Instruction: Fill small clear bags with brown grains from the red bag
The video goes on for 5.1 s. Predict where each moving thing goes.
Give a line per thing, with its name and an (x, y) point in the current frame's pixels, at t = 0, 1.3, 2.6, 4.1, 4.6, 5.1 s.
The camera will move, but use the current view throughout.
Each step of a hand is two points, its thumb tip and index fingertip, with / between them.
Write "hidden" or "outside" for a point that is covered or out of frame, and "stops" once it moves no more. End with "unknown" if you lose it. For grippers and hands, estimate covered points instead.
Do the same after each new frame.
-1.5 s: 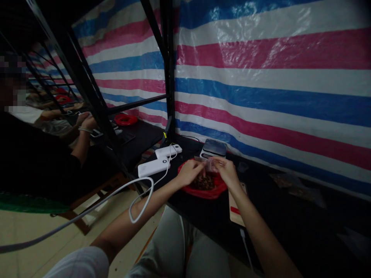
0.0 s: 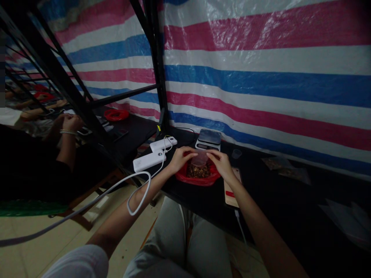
small clear zip bag: (200, 158) (201, 166) (204, 167) (247, 171) (261, 178) outside
left hand: (197, 155)/(197, 153) (193, 163)/(194, 163) (197, 167)/(203, 167) (251, 167)/(252, 170) (270, 165)/(269, 164) (275, 147)/(273, 146)
right hand: (207, 154)/(203, 152) (208, 165)/(206, 164) (210, 168)/(207, 168) (240, 174)/(243, 185) (274, 182)/(265, 179) outside

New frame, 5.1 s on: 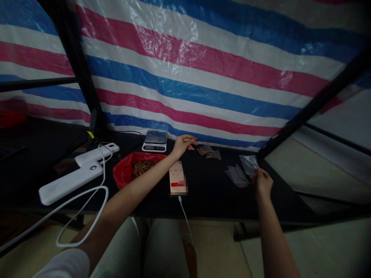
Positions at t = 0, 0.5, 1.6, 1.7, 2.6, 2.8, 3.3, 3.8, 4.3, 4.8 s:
small clear zip bag: (204, 150) (204, 150) (196, 145) (189, 140) (139, 159) (142, 159) (148, 151) (143, 150) (141, 158) (139, 159)
left hand: (197, 139)/(197, 139) (177, 145)/(177, 145) (149, 159)/(152, 160) (151, 158)/(154, 159) (142, 154)/(142, 159) (144, 153)/(145, 158) (146, 155)/(147, 157) (136, 153)/(146, 157) (141, 154)/(141, 151) (137, 153)/(139, 153)
right hand: (258, 168)/(256, 169) (234, 158)/(240, 152) (199, 141)/(200, 142) (191, 138)/(192, 138) (144, 158)/(140, 157) (146, 155)/(145, 156) (154, 149)/(151, 148) (148, 151)/(150, 150) (145, 158)/(144, 150) (147, 154)/(144, 154)

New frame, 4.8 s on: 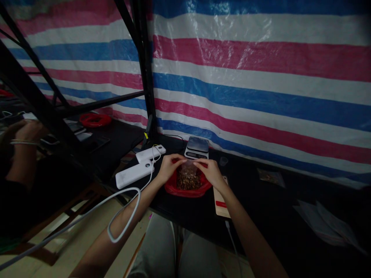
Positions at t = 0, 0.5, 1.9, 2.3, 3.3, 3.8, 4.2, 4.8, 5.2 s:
small clear zip bag: (189, 168) (189, 164) (190, 167) (191, 186) (352, 235) stops
small clear zip bag: (271, 178) (271, 178) (271, 178) (271, 178) (271, 178) (273, 178) (251, 162) (208, 170) (208, 169)
left hand: (186, 160)/(187, 160) (187, 168)/(187, 162) (188, 172)/(188, 169) (190, 186)/(191, 186) (205, 161)/(203, 171) (198, 160)/(197, 171) (207, 164)/(206, 173) (205, 155)/(205, 165) (210, 158)/(208, 163)
right hand: (195, 163)/(191, 162) (197, 164)/(196, 164) (196, 174)/(196, 174) (196, 184)/(193, 186) unknown

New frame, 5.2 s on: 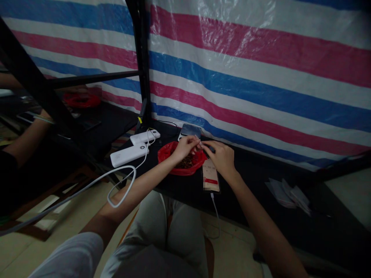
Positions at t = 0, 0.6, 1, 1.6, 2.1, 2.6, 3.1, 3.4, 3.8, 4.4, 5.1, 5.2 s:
small clear zip bag: (201, 147) (202, 149) (197, 150) (192, 150) (192, 147) (193, 145) (188, 137) (183, 141) (186, 147) (186, 150) (190, 148) (191, 149)
left hand: (203, 140)/(200, 145) (203, 143)/(203, 149) (197, 145)/(198, 150) (194, 145)/(194, 149) (193, 145)/(194, 148) (191, 148)/(189, 153) (184, 139)/(190, 148) (180, 136)/(184, 136) (185, 142)/(187, 146) (184, 147)/(183, 149) (182, 152)/(181, 152) (182, 154)/(181, 153)
right hand: (203, 146)/(202, 143) (203, 147)/(202, 145) (200, 148)/(198, 146) (196, 148)/(194, 145) (197, 146)/(195, 145) (196, 145)/(195, 141) (196, 143)/(193, 135) (188, 152)/(189, 135) (192, 144)/(190, 142) (191, 149)/(189, 144) (189, 154)/(188, 151) (189, 157)/(188, 155)

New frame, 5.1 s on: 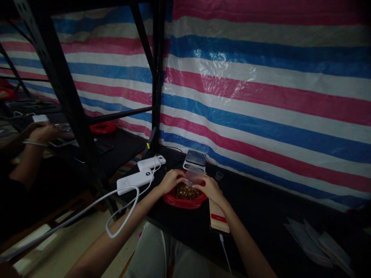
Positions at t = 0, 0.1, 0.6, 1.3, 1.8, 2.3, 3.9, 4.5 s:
small clear zip bag: (195, 178) (195, 178) (194, 177) (199, 177) (198, 176) (199, 176) (199, 177) (192, 190)
left hand: (187, 180)/(186, 181) (187, 182)/(186, 182) (188, 179)/(187, 179) (192, 176)/(189, 177) (191, 179)/(189, 178) (194, 179)/(191, 177) (197, 181)/(195, 177) (193, 188)/(192, 191)
right hand: (194, 184)/(193, 180) (194, 186)/(193, 184) (196, 182)/(197, 181) (200, 178)/(199, 178) (199, 182)/(198, 182) (201, 180)/(200, 177) (200, 183)/(201, 183) (199, 190)/(196, 191)

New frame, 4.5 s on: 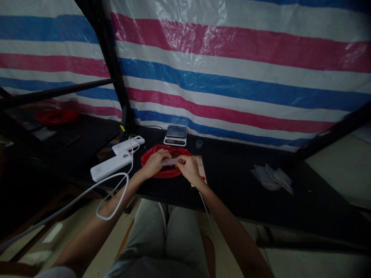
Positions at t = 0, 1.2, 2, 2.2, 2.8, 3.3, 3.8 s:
small clear zip bag: (170, 161) (169, 162) (174, 149) (173, 152) (184, 172) (174, 155) (166, 156)
left hand: (170, 160)/(171, 162) (169, 160)/(169, 164) (175, 152)/(178, 154) (173, 153)/(177, 154) (186, 157)/(189, 160) (175, 153)/(178, 154) (165, 152)/(167, 155)
right hand: (177, 160)/(174, 162) (177, 159)/(171, 160) (177, 152)/(176, 155) (177, 153)/(177, 158) (190, 177)/(194, 187) (174, 164)/(171, 157) (164, 161)/(159, 156)

